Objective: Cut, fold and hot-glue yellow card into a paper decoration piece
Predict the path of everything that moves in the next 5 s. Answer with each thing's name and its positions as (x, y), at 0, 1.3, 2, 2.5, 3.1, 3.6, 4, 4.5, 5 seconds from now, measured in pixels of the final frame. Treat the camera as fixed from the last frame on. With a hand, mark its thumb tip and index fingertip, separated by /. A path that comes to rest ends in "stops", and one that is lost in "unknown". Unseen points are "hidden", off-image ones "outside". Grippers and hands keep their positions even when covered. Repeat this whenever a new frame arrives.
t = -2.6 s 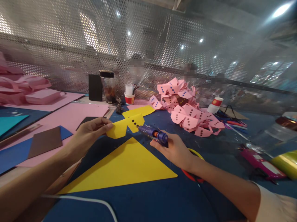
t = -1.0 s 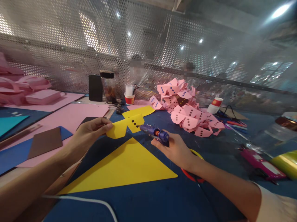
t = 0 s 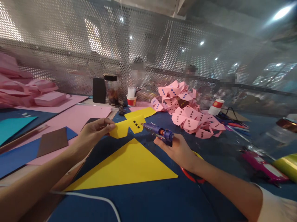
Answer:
blue hot glue gun: (160, 131) (144, 148) (144, 146) stops
notched yellow card piece with black squares: (128, 125) (132, 125) (136, 129) stops
left hand: (118, 126)/(116, 127) (121, 130)/(121, 127) (124, 135)/(123, 131) (125, 134)/(124, 132) stops
right hand: (156, 140)/(159, 142) (147, 158)/(148, 153) (145, 153)/(147, 149) (145, 153)/(146, 148) (145, 152)/(147, 147) (145, 152)/(148, 149) (146, 152)/(149, 149) (147, 152)/(151, 150) (149, 152)/(151, 150)

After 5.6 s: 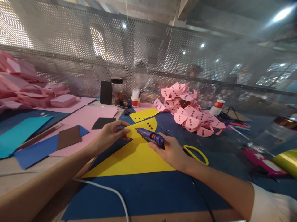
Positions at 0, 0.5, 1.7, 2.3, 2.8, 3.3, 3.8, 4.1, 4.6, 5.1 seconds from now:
blue hot glue gun: (151, 137) (157, 127) (161, 122) (159, 124) (161, 122) (164, 121) (157, 131) (153, 137) stops
notched yellow card piece with black squares: (141, 126) (138, 124) (126, 114) (128, 114) (128, 115) (133, 117) (139, 122) (141, 124) (143, 126) (143, 126)
left hand: (132, 130)/(130, 128) (130, 127)/(128, 126) (120, 121)/(117, 119) (123, 121)/(119, 121) (121, 121)/(118, 121) (126, 122)/(123, 120) (130, 126)/(129, 125) (132, 129)/(130, 126) (133, 130)/(132, 128) (134, 131)/(132, 128)
right hand: (150, 144)/(153, 144) (152, 137)/(154, 142) (159, 128)/(164, 132) (157, 130)/(161, 133) (158, 128)/(163, 133) (160, 129)/(163, 134) (153, 142)/(156, 143) (152, 145)/(156, 144) (154, 145)/(154, 142) (156, 145)/(154, 141)

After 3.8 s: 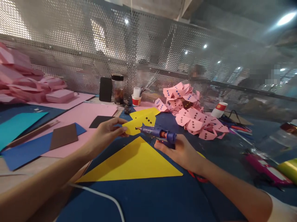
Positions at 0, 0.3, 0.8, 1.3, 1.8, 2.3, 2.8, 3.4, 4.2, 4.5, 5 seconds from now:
blue hot glue gun: (160, 134) (155, 139) (155, 141) stops
notched yellow card piece with black squares: (140, 123) (142, 125) stops
left hand: (130, 127)/(129, 125) (132, 130)/(131, 127) (134, 131)/(132, 129) (134, 133)/(132, 129) (133, 133)/(133, 130) (135, 132)/(133, 129) stops

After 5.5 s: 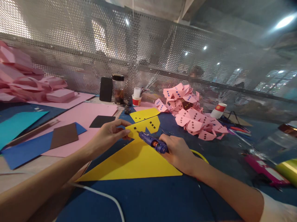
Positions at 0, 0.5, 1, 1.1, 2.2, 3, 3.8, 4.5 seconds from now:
blue hot glue gun: (154, 142) (155, 141) (161, 129) (162, 127) (170, 116) (155, 116) (164, 116) (155, 139)
notched yellow card piece with black squares: (143, 126) (143, 126) (141, 124) (140, 123) (122, 111) (127, 113) (132, 115) (142, 124)
left hand: (133, 130)/(132, 128) (133, 130)/(132, 128) (132, 130)/(131, 127) (132, 128)/(130, 126) (113, 118)/(111, 117) (117, 119)/(116, 118) (123, 121)/(121, 119) (133, 129)/(132, 126)
right hand: (159, 148)/(162, 148) (157, 147)/(161, 147) (155, 139)/(158, 144) (157, 136)/(159, 142) (165, 122)/(167, 124) (153, 122)/(155, 123) (160, 124)/(163, 129) (153, 148)/(159, 148)

